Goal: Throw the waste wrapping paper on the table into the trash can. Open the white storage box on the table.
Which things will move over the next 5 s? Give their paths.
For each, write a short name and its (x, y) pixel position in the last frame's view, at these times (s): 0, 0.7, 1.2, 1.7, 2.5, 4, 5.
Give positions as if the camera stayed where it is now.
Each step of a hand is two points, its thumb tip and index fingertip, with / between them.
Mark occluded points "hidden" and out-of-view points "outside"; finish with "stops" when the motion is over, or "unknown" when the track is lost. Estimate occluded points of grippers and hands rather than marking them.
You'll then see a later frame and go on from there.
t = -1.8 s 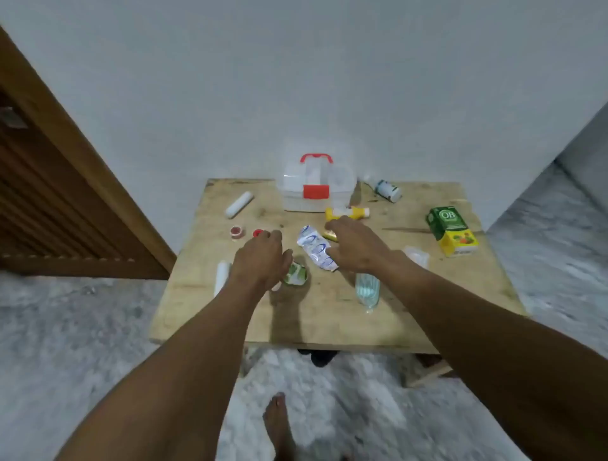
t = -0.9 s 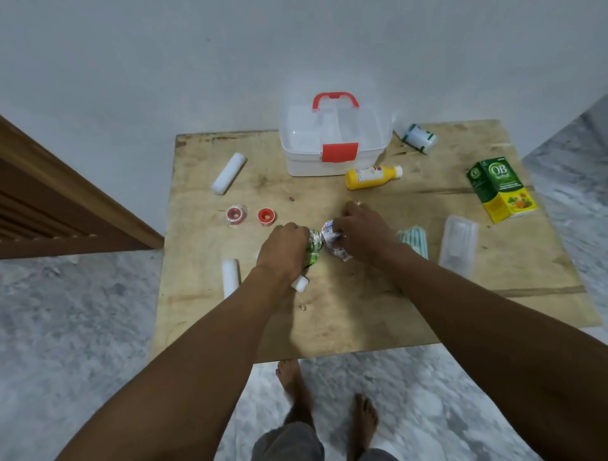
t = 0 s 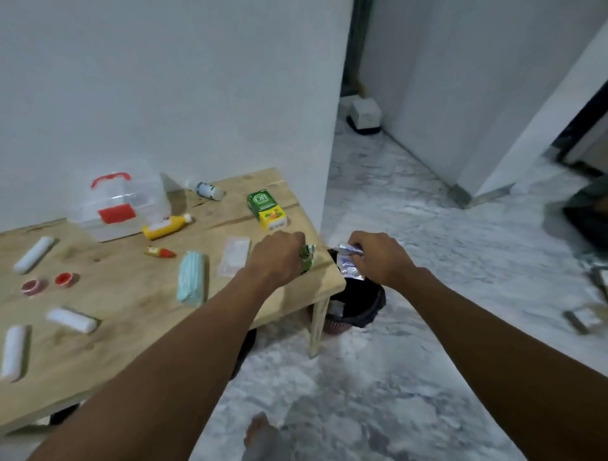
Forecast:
green and silver wrapper: (307, 256) (368, 241) (347, 276) (338, 278) hidden hidden hidden
white and blue wrapper: (349, 261) (387, 248) (355, 290) (341, 308) (341, 308) hidden hidden
left hand: (300, 256)/(296, 245) (363, 242)/(361, 236) (336, 277)/(337, 277) (341, 287)/(337, 284) (296, 169)/(280, 162) (61, 196)/(47, 192) (75, 194)/(62, 192)
right hand: (353, 255)/(353, 250) (396, 232)/(395, 231) (361, 273)/(361, 273) (360, 283)/(356, 280) (332, 149)/(330, 137) (114, 209)/(120, 222) (121, 201)/(154, 175)

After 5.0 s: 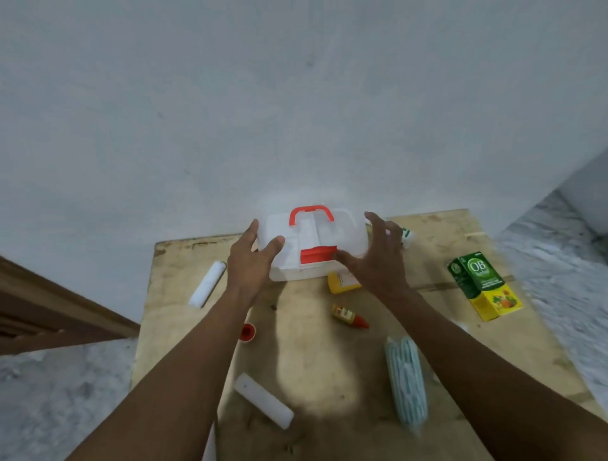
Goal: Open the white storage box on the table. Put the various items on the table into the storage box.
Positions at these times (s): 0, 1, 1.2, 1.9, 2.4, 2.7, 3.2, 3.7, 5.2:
white storage box with red latch and handle: (313, 245) (318, 264) (313, 266) (317, 253) (319, 255) (319, 258) (319, 260) (315, 263) (320, 262)
green and yellow medicine carton: (485, 285) (485, 285) (485, 285) (485, 285) (485, 285) (485, 285) (485, 285) (485, 285) (378, 230)
left hand: (282, 236)/(255, 220) (268, 280)/(268, 247) (282, 285)/(276, 252) (285, 286)/(261, 252) (286, 287)/(264, 253) (296, 288)/(262, 250) (302, 291)/(270, 253) (302, 288)/(256, 250) (312, 292)/(260, 259)
right hand: (330, 253)/(366, 219) (338, 262)/(332, 250) (339, 233)/(336, 224) (335, 164)/(327, 149) (340, 183)/(333, 147) (354, 201)/(356, 158) (357, 211)/(356, 157) (346, 211)/(364, 162) (397, 258)/(404, 223)

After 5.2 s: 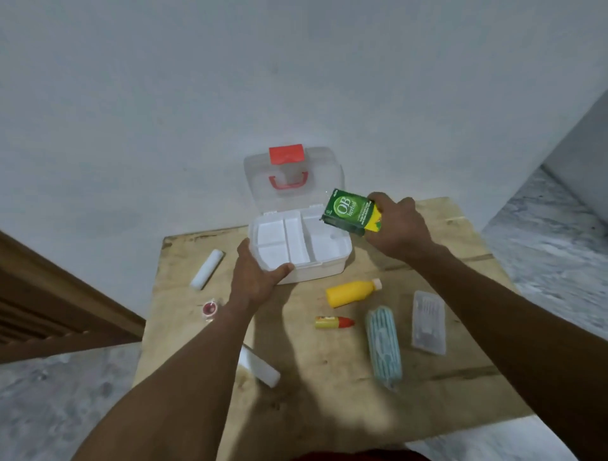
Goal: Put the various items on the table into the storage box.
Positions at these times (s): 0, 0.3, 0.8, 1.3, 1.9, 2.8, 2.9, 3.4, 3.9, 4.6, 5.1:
green and yellow medicine carton: (352, 212) (322, 231) (309, 234) (309, 239) stops
pack of teal face masks: (384, 345) (384, 345) (384, 345) (384, 345) (384, 348) (328, 236) (329, 239) (318, 249) (316, 252) (314, 257) (314, 257)
left hand: (292, 266)/(249, 241) (292, 265)/(250, 232) (296, 262)/(258, 230) (292, 266)/(257, 232) (294, 266)/(249, 234) (294, 266)/(248, 234) (294, 266)/(249, 233) (295, 265)/(260, 232) (296, 262)/(259, 231) (293, 265)/(256, 233) (293, 265)/(254, 234)
right hand: (364, 231)/(371, 201) (352, 232)/(353, 211) (302, 248)/(315, 226) (319, 238)/(323, 222) (365, 323)/(386, 305) (330, 226)/(343, 208) (332, 239)/(340, 216) (326, 249)/(321, 234) (312, 261)/(317, 250) (348, 237)/(346, 240) (366, 271)/(374, 273)

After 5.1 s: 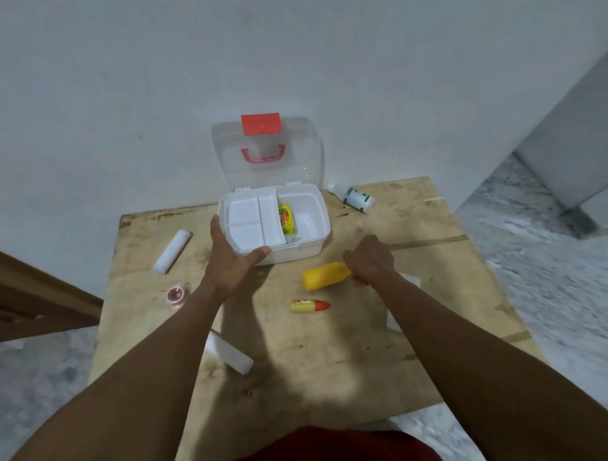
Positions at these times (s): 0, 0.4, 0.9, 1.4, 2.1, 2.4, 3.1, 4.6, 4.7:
flat clear plastic case: (401, 304) (401, 304) (405, 305) (340, 204) (288, 200) (283, 209) hidden (284, 201) (284, 201)
white bottle with green label: (353, 198) (353, 198) (353, 198) (353, 198) (353, 198) (353, 198) (353, 198) (343, 189) (338, 188)
left hand: (268, 247)/(224, 213) (269, 249)/(221, 214) (269, 246)/(217, 214) (269, 250)/(221, 216) (270, 246)/(230, 212) (269, 244)/(231, 206) (272, 250)/(233, 211) (275, 241)/(233, 208) (274, 242)/(235, 206)
right hand: (344, 253)/(352, 256) (374, 262)/(387, 256) (387, 304)/(404, 280) (345, 225)/(363, 198) (300, 218)/(300, 197) (277, 226)/(281, 205) (279, 215)/(283, 211) (355, 197)/(350, 190) (352, 196)/(349, 188)

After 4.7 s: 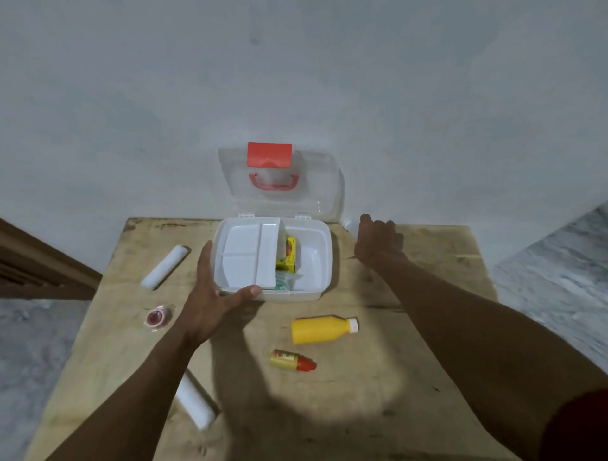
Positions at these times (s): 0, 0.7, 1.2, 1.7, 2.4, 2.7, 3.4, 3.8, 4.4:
white bottle with green label: (353, 227) (353, 248) (298, 245) (300, 241) (296, 249) (285, 258) stops
yellow bottle with white cap: (323, 329) (323, 329) (323, 329) (323, 329) (323, 329) (323, 329) (312, 335) (317, 318) (295, 280)
left hand: (259, 289)/(228, 239) (259, 292)/(219, 242) stops
right hand: (368, 240)/(367, 229) (347, 241)/(369, 203) (301, 245)/(324, 210) (306, 247)/(321, 218) (315, 249)/(320, 226) (331, 249)/(343, 240) (321, 312)/(347, 316) (336, 292)/(351, 274) (308, 266)/(322, 244)

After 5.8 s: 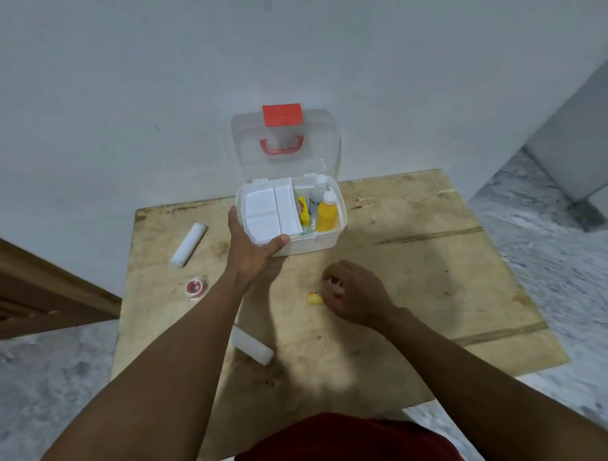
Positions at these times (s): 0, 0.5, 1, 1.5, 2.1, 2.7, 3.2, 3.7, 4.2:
small yellow bottle with red cap: (320, 298) (325, 259) (324, 205) (313, 210) (309, 215) (311, 218) (313, 223) stops
right hand: (321, 292)/(325, 283) (323, 267)/(329, 253) (318, 207)/(328, 191) (310, 209)/(312, 198) (315, 212)/(311, 213) (312, 215)/(313, 216) (345, 206)/(343, 200) (333, 236)/(321, 184) (331, 233)/(329, 174)

